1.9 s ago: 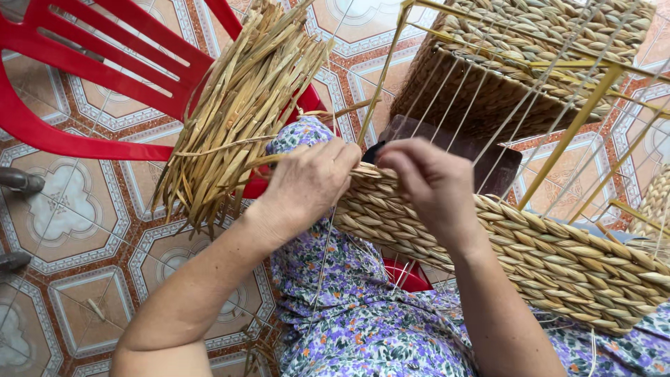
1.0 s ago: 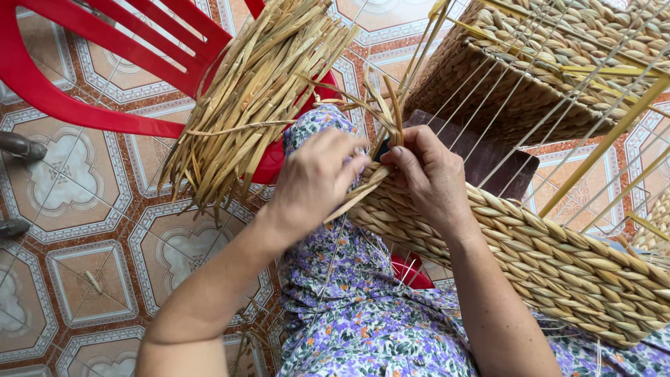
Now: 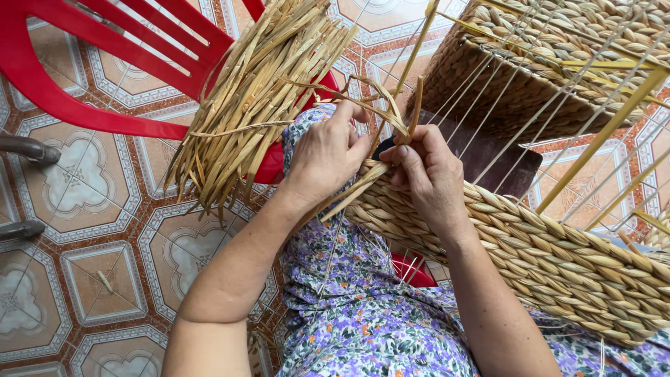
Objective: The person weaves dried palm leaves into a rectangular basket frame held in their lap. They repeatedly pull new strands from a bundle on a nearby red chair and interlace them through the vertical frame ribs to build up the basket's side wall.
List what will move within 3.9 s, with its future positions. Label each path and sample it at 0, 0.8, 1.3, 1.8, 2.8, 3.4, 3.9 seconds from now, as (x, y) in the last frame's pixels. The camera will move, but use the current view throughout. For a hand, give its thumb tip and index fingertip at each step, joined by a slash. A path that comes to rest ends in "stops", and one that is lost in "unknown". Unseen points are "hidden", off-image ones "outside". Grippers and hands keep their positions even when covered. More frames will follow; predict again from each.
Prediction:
dried leaf weaving strands: (389, 115) (389, 119) (389, 119) (377, 118) (358, 114) (350, 129) (313, 112)
left hand: (366, 134)/(360, 121) (344, 174)/(341, 156) (369, 140)/(369, 144) (360, 148)/(364, 149) (353, 130)/(351, 125) (314, 106)/(321, 109) (236, 53)/(255, 49)
right hand: (404, 144)/(399, 140) (403, 143)/(398, 140) (405, 144)/(405, 136) (395, 141)/(404, 134) (419, 154)/(413, 141) (448, 185)/(438, 175) (397, 165)/(387, 145)

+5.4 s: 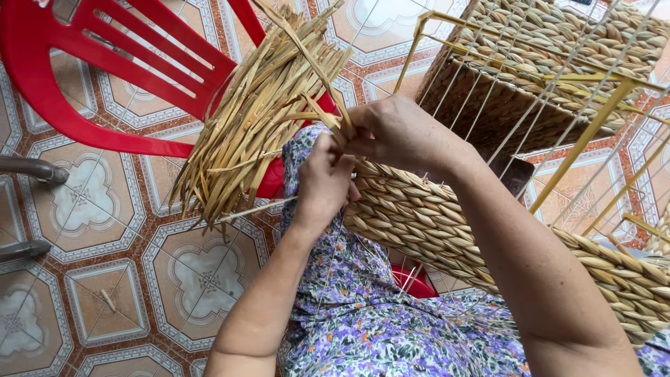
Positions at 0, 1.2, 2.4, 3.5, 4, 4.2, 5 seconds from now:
partly woven rectangular basket frame: (508, 236) (516, 242) (525, 248) (519, 240) (516, 244) (517, 244) (522, 242)
dried leaf weaving strands: (333, 115) (338, 153) (423, 199) (438, 188) (446, 181) (443, 192) (452, 190)
left hand: (348, 158)/(346, 154) (370, 166)/(374, 147) (393, 160)/(394, 149) (388, 164)/(397, 158) (397, 163)/(392, 164) (405, 169)/(408, 166) (410, 180)/(412, 173)
right hand: (344, 146)/(347, 140) (391, 162)/(390, 148) (461, 184)/(457, 153) (414, 142)/(419, 132) (457, 192)/(448, 181) (450, 197)/(465, 166) (455, 183)/(462, 180)

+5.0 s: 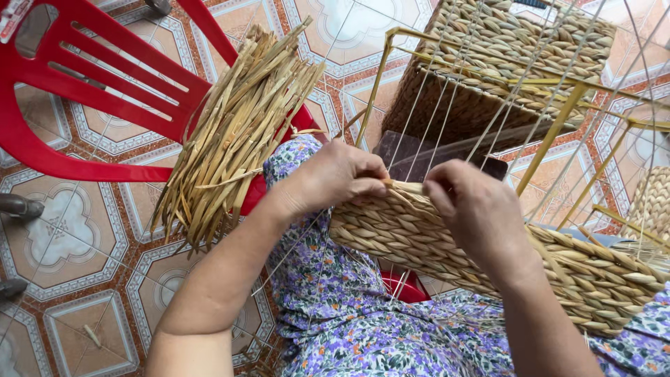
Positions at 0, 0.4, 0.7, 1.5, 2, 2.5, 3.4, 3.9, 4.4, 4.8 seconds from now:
partly woven rectangular basket frame: (492, 236) (495, 243) (491, 243) (498, 240) (496, 227) (502, 231) (502, 237) (492, 238) (471, 234) (476, 233)
dried leaf weaving strands: (424, 192) (448, 138) (449, 177) (410, 208) (475, 165) (476, 164) (438, 232) (428, 232) stops
left hand: (384, 185)/(386, 178) (377, 170)/(382, 165) (385, 174)/(386, 176) (395, 162)/(393, 153) (405, 174)/(401, 176) (393, 173)/(396, 172) (407, 184)/(406, 179) (411, 167)/(413, 159) (224, 117)/(210, 112) (219, 130)/(206, 128)
right hand: (425, 184)/(432, 181) (408, 159)/(405, 149) (459, 189)/(445, 180) (412, 226)/(418, 215) (476, 200)/(475, 185) (434, 171)/(440, 162) (462, 192)/(448, 174) (453, 228)/(469, 231) (560, 255)/(558, 247) (542, 246)/(541, 231)

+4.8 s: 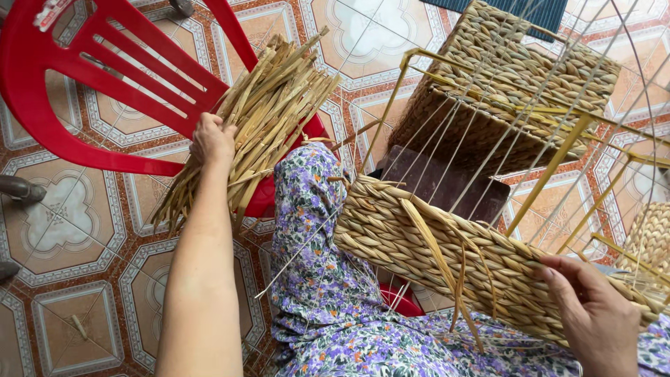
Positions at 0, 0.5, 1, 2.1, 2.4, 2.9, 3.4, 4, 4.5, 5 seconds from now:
partly woven rectangular basket frame: (484, 253) (489, 253) (508, 255) (508, 255) (508, 255) (508, 255) (508, 255) (503, 253) (508, 254) (511, 254)
long dried palm leaf strand: (239, 105) (253, 97) (432, 227) (443, 251) (435, 254) (459, 248) (463, 254) outside (553, 275) (552, 274)
left hand: (235, 129)/(223, 126) (239, 120)/(242, 116) (387, 261)/(390, 241) (390, 281)/(397, 278) (377, 275)/(382, 274) (445, 254)/(445, 247) (458, 270)/(455, 261) (421, 189)/(422, 178) (417, 195)/(418, 188) (423, 195)/(421, 189)
right hand: (549, 273)/(549, 258) (533, 265)/(526, 253) (484, 204)/(461, 179) (515, 222)/(522, 220) (515, 222)/(520, 221) (502, 235)/(508, 232) (511, 243)/(513, 222) (602, 292)/(613, 293) (445, 209)/(449, 200) (434, 199)/(445, 195)

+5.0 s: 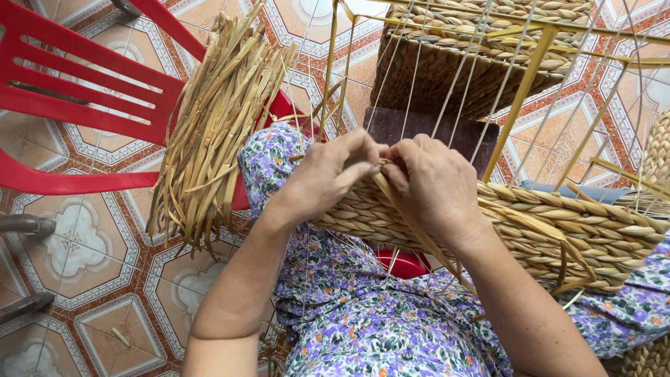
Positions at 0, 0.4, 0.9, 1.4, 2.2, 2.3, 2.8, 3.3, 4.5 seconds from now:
dried leaf weaving strands: (417, 222) (422, 187) (518, 232) (439, 210) (446, 222) (444, 220) (441, 213) (436, 201) (435, 214)
long dried palm leaf strand: (518, 220) (527, 226) (484, 119) (491, 197) (510, 187) (511, 173) (516, 138) (519, 142) (567, 165)
left hand: (374, 166)/(371, 159) (389, 165)/(391, 156) (385, 160)/(386, 156) (404, 162)/(407, 160) (411, 167)/(413, 166) (415, 168)/(413, 167) (407, 154)/(412, 161) (408, 162)/(410, 160) (411, 133)/(412, 129)
right hand: (388, 166)/(399, 160) (429, 199)/(433, 194) (408, 144)/(407, 126) (457, 181)/(461, 155) (448, 178)/(454, 173) (453, 172)/(458, 165) (442, 176)/(449, 169) (443, 180)/(444, 172) (459, 199)/(477, 186)

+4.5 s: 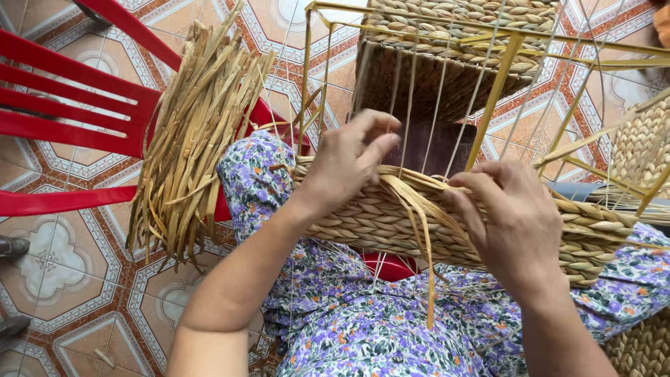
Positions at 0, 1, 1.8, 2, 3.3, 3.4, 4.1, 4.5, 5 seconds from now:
dried leaf weaving strands: (421, 215) (477, 154) (487, 154) (478, 147) (442, 202) (438, 207) (486, 162) (501, 135) (467, 226)
left hand: (394, 135)/(395, 132) (417, 165)/(411, 160) (416, 170)/(417, 173) (412, 168)/(413, 163) (435, 158)/(432, 142) (437, 160)/(436, 149) (437, 166)/(429, 166) (428, 170)/(429, 166) (446, 171)/(442, 165)
right hand: (443, 199)/(460, 186) (446, 205)/(437, 180) (455, 161)/(452, 150) (454, 165)/(437, 152) (440, 221)/(456, 206) (439, 219)/(446, 203) (461, 193)/(460, 178) (461, 150)/(461, 130) (507, 170)/(499, 159)

